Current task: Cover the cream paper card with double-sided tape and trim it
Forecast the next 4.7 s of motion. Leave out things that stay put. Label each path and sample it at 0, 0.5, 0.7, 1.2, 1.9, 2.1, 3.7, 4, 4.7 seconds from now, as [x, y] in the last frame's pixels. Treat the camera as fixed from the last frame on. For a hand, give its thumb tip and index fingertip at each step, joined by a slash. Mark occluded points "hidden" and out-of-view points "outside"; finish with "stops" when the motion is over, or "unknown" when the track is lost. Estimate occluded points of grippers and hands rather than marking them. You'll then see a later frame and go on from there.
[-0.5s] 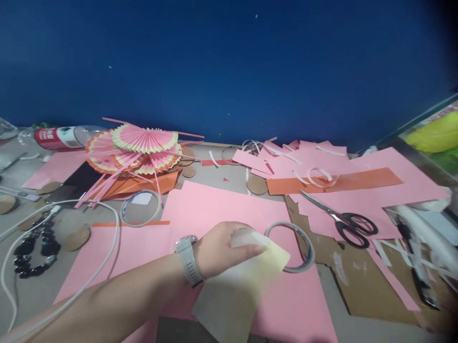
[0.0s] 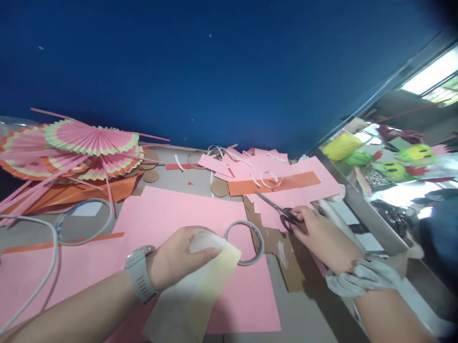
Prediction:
black-handled scissors: [283, 213] [279, 249] [275, 281] [280, 273] [270, 271] [268, 272] [255, 264] [254, 263] [256, 267]
left hand: [222, 248]/[222, 245] [221, 245]/[222, 247] [221, 245]/[218, 249] [224, 246]/[212, 253] [226, 253]/[214, 260] stops

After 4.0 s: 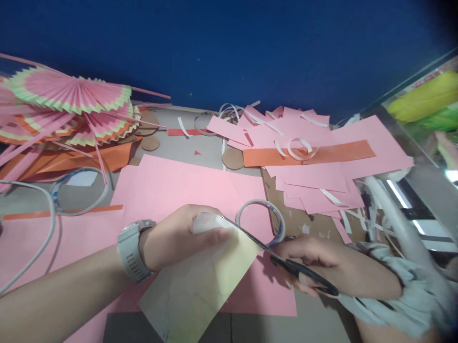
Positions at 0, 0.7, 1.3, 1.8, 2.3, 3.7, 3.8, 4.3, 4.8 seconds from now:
black-handled scissors: [281, 259] [284, 267] [282, 261] hidden hidden [284, 269] [286, 269] [285, 270] [299, 274]
left hand: [234, 230]/[223, 242] [236, 233]/[224, 244] [233, 232]/[224, 240] [233, 229]/[223, 239] [235, 233]/[220, 247] [235, 235]/[221, 247] [235, 236]/[221, 248] [235, 237]/[224, 249] [236, 241]/[231, 251]
right hand: [287, 267]/[285, 285] [313, 308]/[274, 295] [303, 280]/[281, 289] unknown

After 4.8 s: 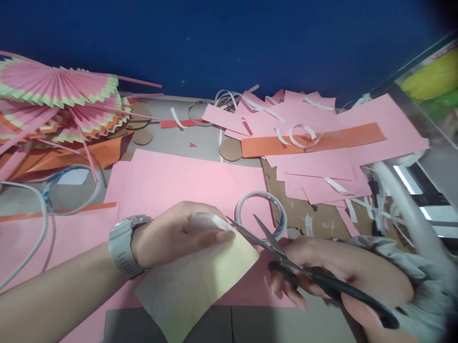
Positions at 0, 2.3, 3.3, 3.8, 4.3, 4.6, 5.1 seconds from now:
cream paper card: [196, 274] [181, 287] [177, 294] stops
double-sided tape roll: [260, 218] [260, 218] [260, 218] [260, 218] [255, 215] [259, 214] [279, 206]
black-handled scissors: [299, 269] hidden [303, 219] [305, 179] stops
left hand: [233, 236]/[227, 246] [223, 236]/[227, 207] [233, 216]/[237, 200] [226, 217]/[233, 212] [222, 213]/[227, 209] [221, 211]/[229, 212] [219, 214]/[224, 215]

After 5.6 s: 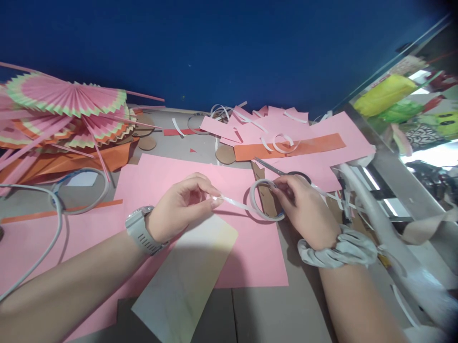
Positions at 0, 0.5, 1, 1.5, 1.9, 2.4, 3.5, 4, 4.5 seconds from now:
double-sided tape roll: [268, 200] [257, 201] [257, 200] [257, 200] [257, 200] [257, 200] [260, 196] [282, 215] [278, 218]
left hand: [221, 199]/[219, 199] [226, 213]/[231, 213] [225, 221]/[233, 212] [224, 219]/[234, 208] [223, 220]/[234, 211] [222, 218]/[233, 205] [224, 210]/[225, 191] [227, 227]/[228, 197] [225, 225]/[228, 202]
right hand: [275, 189]/[274, 186] [266, 197]/[260, 192] [241, 225]/[231, 222] [240, 226]/[230, 222] [238, 227]/[228, 220] [237, 226]/[227, 218] [249, 211]/[255, 214] [312, 213]/[308, 226] [300, 201]/[301, 219]

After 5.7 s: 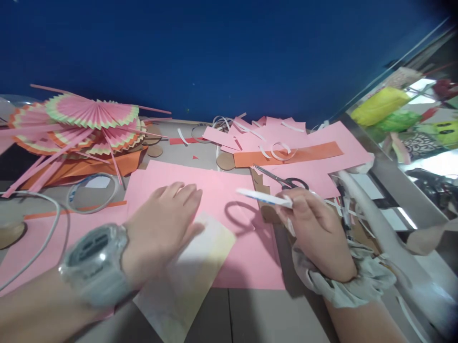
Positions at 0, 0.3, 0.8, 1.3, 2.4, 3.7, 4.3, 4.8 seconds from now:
cream paper card: [188, 272] [199, 259] [223, 216] [219, 212] stops
double-sided tape roll: [263, 198] [262, 205] [263, 205] [244, 215] [271, 195] [259, 205] stops
left hand: [204, 227]/[202, 199] [217, 251]/[214, 206] [233, 171]/[229, 183] [205, 245]/[199, 264] [198, 240]/[199, 241] [186, 245]/[194, 218] [177, 293]/[197, 246] [177, 320]/[197, 245]
right hand: [292, 197]/[281, 210] [297, 202]/[282, 217] [261, 225]/[261, 228] [239, 234]/[246, 242] [270, 208]/[267, 209] [205, 229]/[209, 238] [200, 225]/[207, 234] [199, 228]/[206, 237]

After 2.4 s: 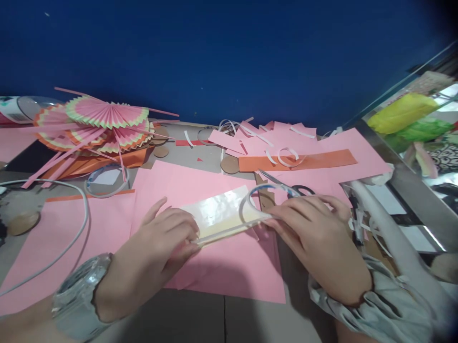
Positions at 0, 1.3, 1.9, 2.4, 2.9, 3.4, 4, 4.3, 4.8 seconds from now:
double-sided tape roll: [273, 202] [261, 211] stops
left hand: [196, 242]/[197, 243] [183, 246]/[194, 220] [172, 293]/[195, 248] [169, 321]/[195, 247] [169, 320]/[196, 244] [169, 319]/[194, 243] [170, 314]/[194, 244] [171, 306]/[194, 242] [172, 297]/[189, 240]
right hand: [272, 215]/[269, 216] [203, 231]/[207, 241] [199, 227]/[205, 236] [198, 230]/[205, 239] stops

